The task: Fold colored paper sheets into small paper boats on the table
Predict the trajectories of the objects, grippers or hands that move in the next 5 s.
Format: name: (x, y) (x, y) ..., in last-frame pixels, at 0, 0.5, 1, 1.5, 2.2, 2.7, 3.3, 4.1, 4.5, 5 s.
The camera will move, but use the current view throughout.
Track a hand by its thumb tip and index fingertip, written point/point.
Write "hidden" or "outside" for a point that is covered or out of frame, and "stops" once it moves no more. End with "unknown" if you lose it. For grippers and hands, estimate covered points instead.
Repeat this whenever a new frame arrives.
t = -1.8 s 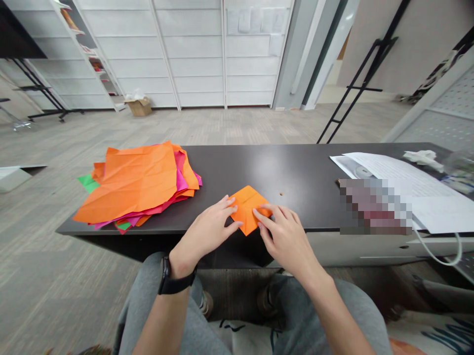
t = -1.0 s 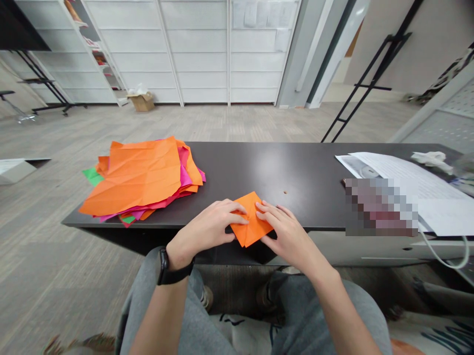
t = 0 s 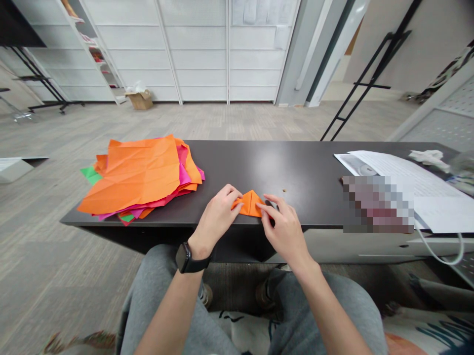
left hand: (238, 201)/(243, 203) (247, 232)/(256, 212) (239, 230)/(252, 205) (222, 228)/(226, 204) (226, 224)/(227, 207) (226, 225)/(228, 207) (227, 222)/(228, 210) (230, 215)/(233, 220) (235, 200)/(239, 200) (237, 197)/(245, 200)
right hand: (264, 211)/(256, 207) (262, 214)/(254, 207) (261, 219)/(250, 205) (266, 220)/(256, 207) (273, 217)/(265, 215) (274, 211)/(271, 213) (274, 212)/(272, 214) (269, 216)/(270, 202) (264, 218)/(260, 209) (269, 215)/(259, 208)

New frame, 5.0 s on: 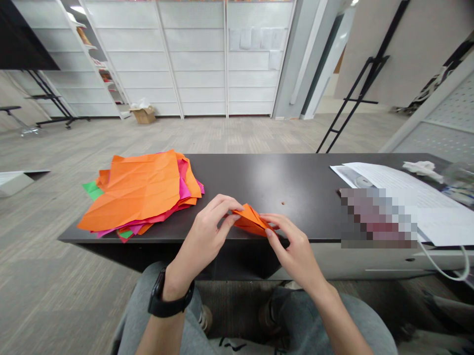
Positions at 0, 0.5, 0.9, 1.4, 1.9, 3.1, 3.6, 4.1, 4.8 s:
folded orange paper boat: (251, 221) (261, 211) (265, 211) (261, 219) (270, 232) (260, 232) (256, 231) (254, 228) (254, 225)
left hand: (235, 213)/(243, 215) (256, 217)/(257, 200) (267, 220)/(264, 203) (254, 222)/(250, 202) (251, 228)/(259, 219) (249, 228)/(259, 220) (240, 233)/(258, 227) (244, 271)/(262, 244) (250, 269)/(259, 248)
right hand: (268, 230)/(258, 223) (269, 229)/(262, 227) (269, 228)/(260, 228) (273, 226)/(268, 226) (280, 227)/(273, 218) (276, 231)/(260, 217) (271, 237)/(252, 219) (270, 242)/(253, 222) (268, 233)/(255, 226)

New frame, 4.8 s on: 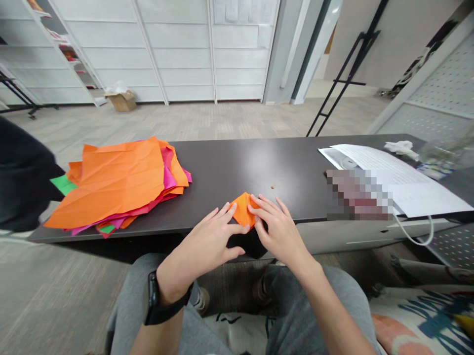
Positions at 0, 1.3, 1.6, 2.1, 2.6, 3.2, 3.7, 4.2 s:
folded orange paper boat: (244, 210) (247, 201) (247, 203) (245, 207) (249, 216) (249, 224) (252, 232) (254, 231)
left hand: (240, 252)/(249, 232) (241, 245)/(253, 220) (244, 217)/(244, 212) (238, 213)/(242, 200) (243, 208)/(244, 200) (246, 208)/(246, 208) (243, 213)/(241, 210) (236, 214)/(232, 204)
right hand: (258, 217)/(245, 211) (262, 208)/(256, 198) (260, 209)/(253, 200) (260, 213)/(250, 200) (266, 207)/(259, 203) (263, 215)/(260, 216) (265, 215)/(261, 218) (268, 208)/(265, 211)

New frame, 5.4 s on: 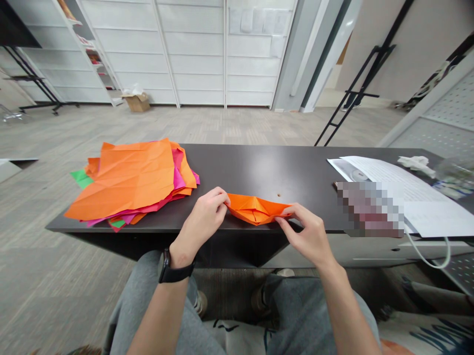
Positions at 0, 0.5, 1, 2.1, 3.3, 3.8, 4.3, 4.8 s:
folded orange paper boat: (256, 210) (258, 212) (253, 216) (253, 207) (256, 206) (256, 200) (258, 200) (259, 197)
left hand: (222, 204)/(230, 211) (237, 215)/(236, 213) (239, 220)/(245, 224) (233, 211)/(234, 192) (245, 213)/(228, 208) (240, 211)/(229, 206) (242, 207)/(233, 203) (242, 203)/(232, 198)
right hand: (280, 217)/(281, 219) (277, 219)/(275, 215) (266, 208)/(258, 214) (275, 212)/(286, 216) (276, 208)/(279, 209) (278, 202)/(276, 199) (281, 201)/(281, 202) (281, 201)/(277, 199)

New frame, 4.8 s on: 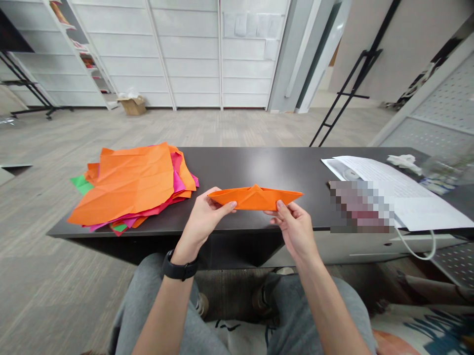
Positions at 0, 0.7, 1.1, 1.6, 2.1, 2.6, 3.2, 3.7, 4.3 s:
left hand: (240, 204)/(231, 200) (245, 204)/(238, 202) (246, 200)/(240, 203) (246, 199)/(240, 199) (245, 197)/(239, 198) (235, 189)/(236, 194) (234, 193)/(231, 201) (242, 198)/(232, 211) unknown
right hand: (277, 201)/(273, 200) (271, 205)/(263, 204) (277, 203)/(272, 201) (280, 202)/(268, 202) (282, 201)/(275, 201) (286, 200)/(278, 204) (288, 198)/(278, 201) (288, 200)/(274, 202) (282, 202)/(268, 204)

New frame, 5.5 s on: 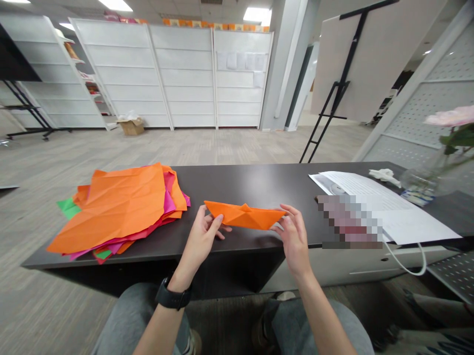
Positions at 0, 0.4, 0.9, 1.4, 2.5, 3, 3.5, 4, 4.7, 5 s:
folded orange paper boat: (244, 217) (241, 217) (237, 220) (245, 190) (269, 172) (273, 173) stops
creased orange paper sheet: (118, 205) (118, 205) (118, 205) (118, 205) (118, 205) (118, 205) (118, 205) (123, 202) (107, 207) (157, 221)
left hand: (225, 214)/(217, 209) (223, 217)/(209, 199) (225, 222)/(213, 201) (214, 215)/(206, 204) (216, 214)/(209, 203) (217, 214)/(210, 203) (221, 221)/(219, 211) (163, 224)/(156, 217) (128, 217)/(126, 223) (198, 235)/(203, 236)
right hand: (282, 217)/(279, 209) (264, 225)/(268, 211) (259, 226)/(261, 213) (264, 199)/(262, 201) (283, 176)/(280, 173) (277, 175)/(277, 166) (241, 228)/(234, 222) (239, 237)/(233, 235) (239, 237)/(233, 234) (241, 236)/(243, 212)

